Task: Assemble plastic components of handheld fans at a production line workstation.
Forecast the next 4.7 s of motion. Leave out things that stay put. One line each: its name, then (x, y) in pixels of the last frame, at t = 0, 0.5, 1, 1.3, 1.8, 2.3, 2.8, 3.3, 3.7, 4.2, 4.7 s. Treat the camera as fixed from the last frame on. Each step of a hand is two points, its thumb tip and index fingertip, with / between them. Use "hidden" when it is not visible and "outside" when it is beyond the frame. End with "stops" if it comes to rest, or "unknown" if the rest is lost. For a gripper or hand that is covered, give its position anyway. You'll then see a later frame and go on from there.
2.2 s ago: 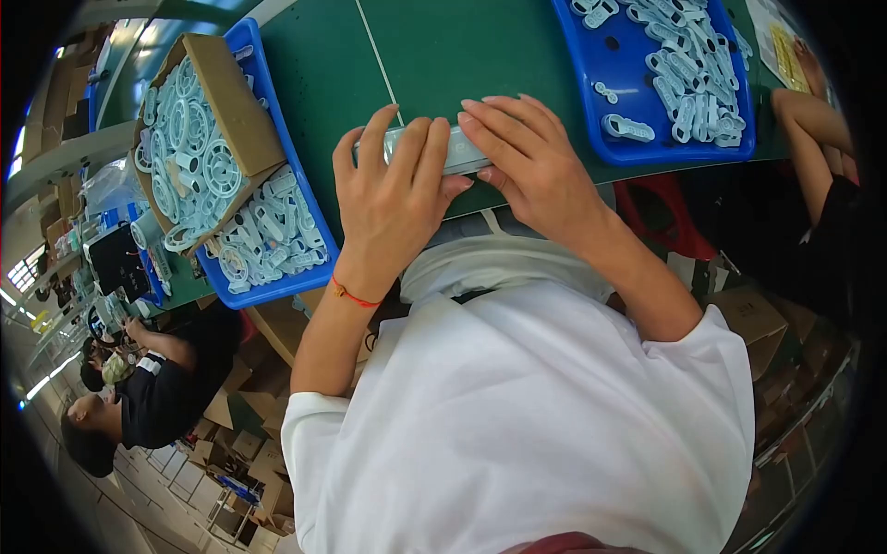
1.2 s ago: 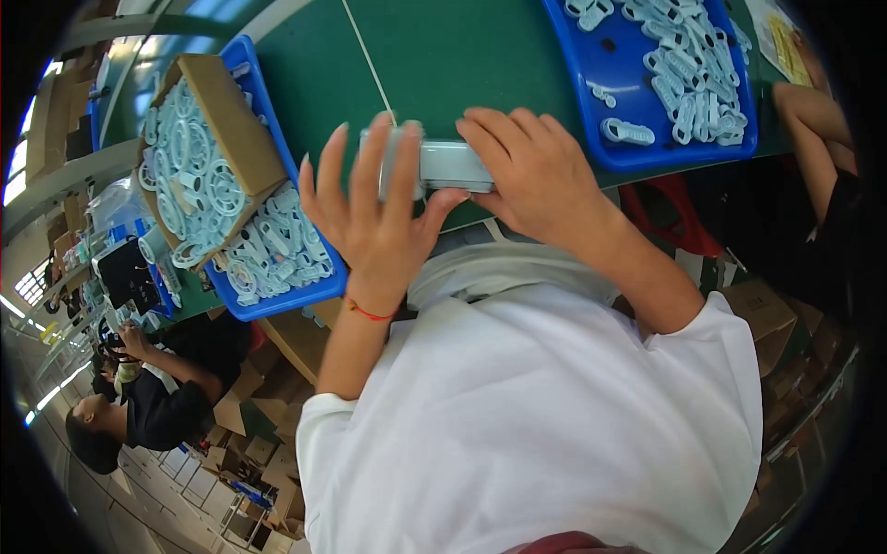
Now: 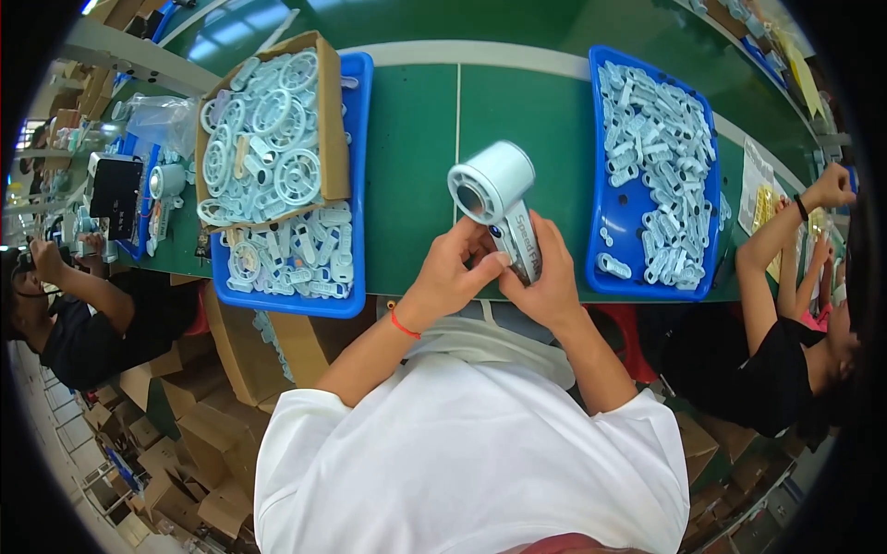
light blue handheld fan: (502, 205) (492, 207) (524, 200) (522, 200) (512, 194) (474, 217) (438, 250) (447, 216) (467, 212) (494, 217) (510, 224)
left hand: (505, 257)/(502, 211) (485, 247)/(490, 206) (517, 278)/(482, 182) (511, 264)/(488, 186) (506, 256)/(481, 185) (494, 266)/(474, 203) (491, 249)/(464, 218) (490, 237)/(478, 204) (491, 271)/(487, 208) (489, 224)/(485, 192) (500, 172)/(473, 124)
right hand: (502, 270)/(525, 210) (500, 269)/(521, 203) (510, 260)/(508, 215) (514, 248)/(505, 206) (512, 246)/(506, 200) (486, 260)/(500, 207) (477, 252)/(485, 235) (477, 257)/(494, 250) (495, 263)/(500, 217) (510, 257)/(500, 233) (523, 273)/(519, 176)

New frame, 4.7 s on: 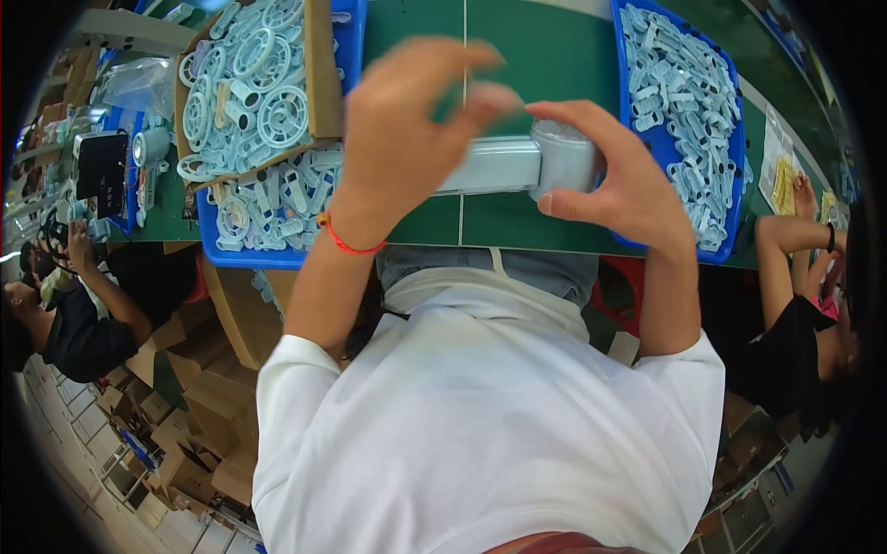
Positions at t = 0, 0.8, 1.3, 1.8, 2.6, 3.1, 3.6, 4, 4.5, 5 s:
light blue handheld fan: (524, 163) (500, 153) (486, 168) (494, 157) (502, 169) (532, 157) (559, 149) (525, 151) (515, 156) (498, 162)
left hand: (515, 100)/(481, 46) (475, 170)/(463, 137) (449, 165)/(445, 143) (480, 181)/(468, 132) (439, 170)/(454, 127) (414, 154)/(394, 136) (476, 173)/(470, 154) (494, 166)/(497, 134) (474, 177)/(489, 142) (466, 168)/(477, 147)
right hand: (540, 219)/(534, 110) (546, 191)/(535, 141) (527, 193)/(526, 147) (537, 187)/(529, 150) (532, 203)/(583, 124) (540, 189)/(600, 162) (586, 180)/(616, 153) (581, 177)/(567, 152) (562, 178)/(563, 152) (536, 189)/(559, 155)

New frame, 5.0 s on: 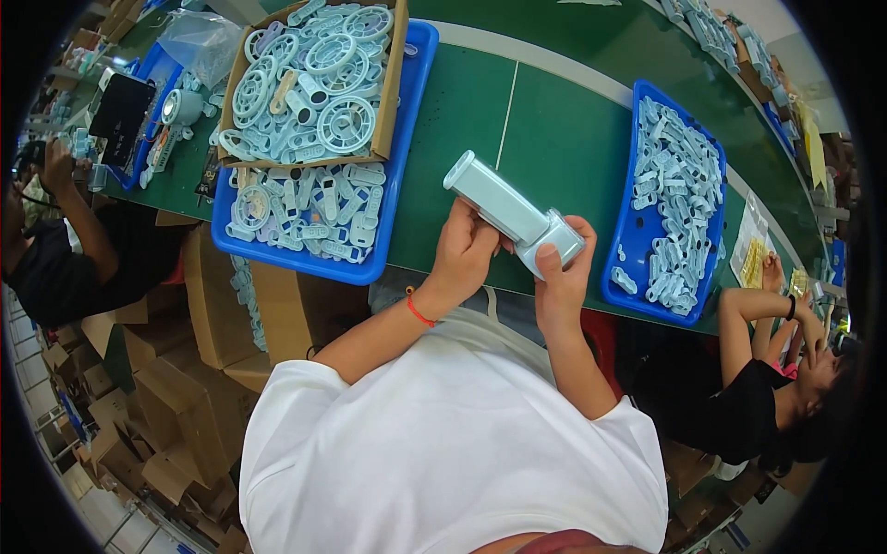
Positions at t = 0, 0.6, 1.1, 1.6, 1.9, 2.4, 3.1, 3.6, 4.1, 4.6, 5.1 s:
light blue handheld fan: (516, 216) (529, 222) (454, 150) (444, 167) stops
light blue handheld fan: hidden outside outside outside outside (563, 25) (530, 194) (522, 191) (520, 191) (531, 194) (528, 200)
small light blue oblong button cover: hidden hidden hidden (654, 189) (670, 218) (569, 215) (547, 232) (536, 235) (531, 232) (540, 235) (530, 234)
left hand: (488, 216)/(501, 199) (497, 246)/(512, 195) (451, 192)/(436, 136) outside outside outside (536, 249)/(518, 185) (539, 264)/(506, 185) (528, 255)/(507, 194) (538, 261)/(517, 185) (527, 255)/(522, 213)
right hand: (547, 244)/(564, 219) (558, 224)/(570, 174) (638, 190)/(635, 149) (655, 192)/(662, 172) (679, 215)/(662, 190) (574, 216)/(566, 193) (547, 242)/(550, 210) (542, 238)/(544, 218) (538, 234)/(544, 227) (540, 238)/(550, 230) (528, 231)/(534, 211)

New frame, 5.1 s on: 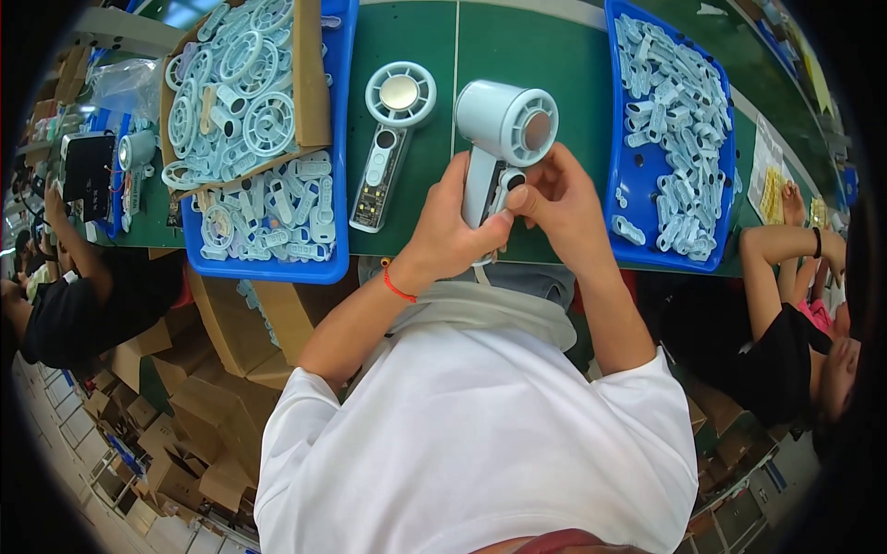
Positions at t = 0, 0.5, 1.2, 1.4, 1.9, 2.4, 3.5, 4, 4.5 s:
light blue handheld fan: (499, 152) (496, 152) (489, 184) (507, 200) (510, 197) (505, 211) (471, 179) (447, 146) (469, 150)
small light blue oblong button cover: (509, 191) (504, 181) (507, 217) (508, 226) (507, 223) (509, 247) (504, 218) (534, 167) (499, 184)
left hand: (507, 216)/(497, 167) (506, 206)/(505, 160) (519, 254)/(506, 210) (490, 236)/(525, 180) (497, 230)/(518, 186) (501, 266)/(430, 206) (525, 242)/(471, 155) (491, 197)/(456, 143) (512, 217)/(473, 143)
right hand: (502, 188)/(510, 163) (515, 175)/(498, 138) (517, 231)/(515, 148) (519, 240)/(522, 172) (522, 234)/(532, 186) (504, 269)/(538, 205) (503, 206)/(508, 169) (534, 163)/(528, 128) (501, 192)/(508, 163)

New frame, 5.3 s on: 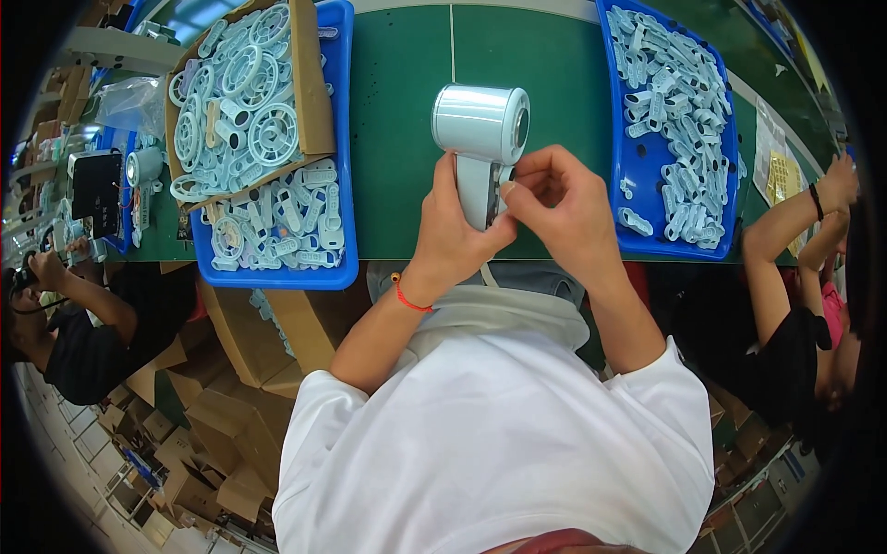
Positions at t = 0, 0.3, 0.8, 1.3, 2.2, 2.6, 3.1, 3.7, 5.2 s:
light blue handheld fan: (478, 148) (484, 148) (487, 160) (575, 187) (591, 254) (593, 233) (556, 223) (543, 234) (527, 147)
light blue handheld fan: hidden hidden hidden outside outside outside (518, 16) stops
small light blue oblong button cover: (503, 190) (507, 190) (493, 195) hidden hidden hidden hidden hidden (530, 179)
left hand: (512, 215)/(468, 147) (516, 219)/(474, 144) (498, 217)/(482, 155) (467, 204)/(419, 146) outside outside (482, 133)/(518, 56) (460, 224)/(464, 177) (532, 216)/(502, 140)
right hand: (505, 190)/(513, 174) (512, 188)/(524, 175) (499, 175)/(488, 146) (486, 189)/(498, 158) (458, 231)/(478, 194) (455, 226)/(469, 183) (484, 213)/(484, 167) (473, 225)/(474, 179) (535, 221)/(539, 162)

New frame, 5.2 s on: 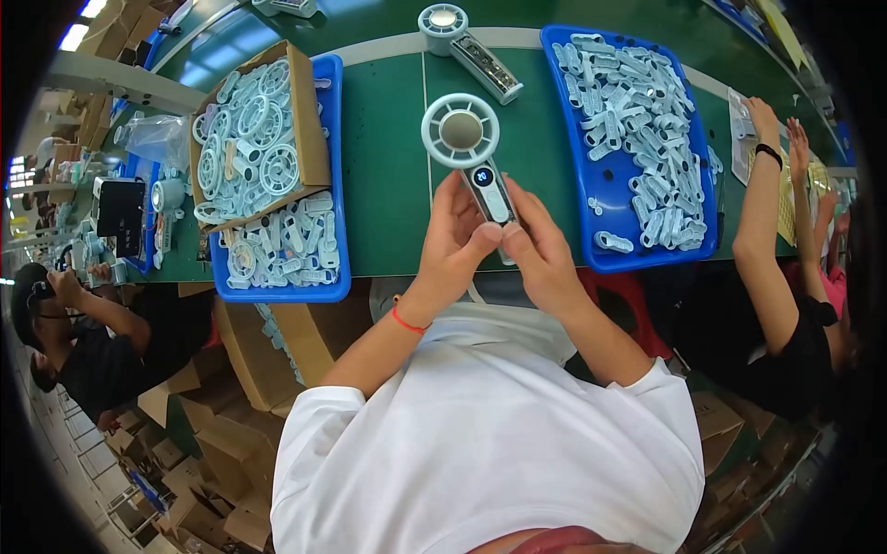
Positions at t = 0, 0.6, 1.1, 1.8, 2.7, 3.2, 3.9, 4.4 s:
light blue handheld fan: (475, 163) outside (688, 48) (688, 48) (688, 48) (688, 48) (688, 48) hidden
light blue handheld fan: (287, 6) (287, 6) (287, 6) outside (419, 175) (475, 176) (488, 181) (496, 189)
small light blue oblong button cover: (489, 194) (457, 13) outside outside hidden hidden hidden hidden
small light blue oblong button cover: hidden hidden (649, 153) hidden (492, 207) (488, 214) (487, 220) (488, 231)
left hand: (494, 226)/(469, 165) (491, 21)/(462, 11) outside outside (440, 209)/(423, 181) (502, 247)/(446, 169) (483, 249)/(469, 186) (498, 253)/(454, 174)
right hand: (499, 231)/(503, 181) (593, 169)/(597, 145) (647, 170)/(650, 149) (522, 212)/(511, 188) (497, 215)/(495, 185) (489, 217)/(494, 193) (478, 214)/(483, 186) (474, 221)/(475, 179)

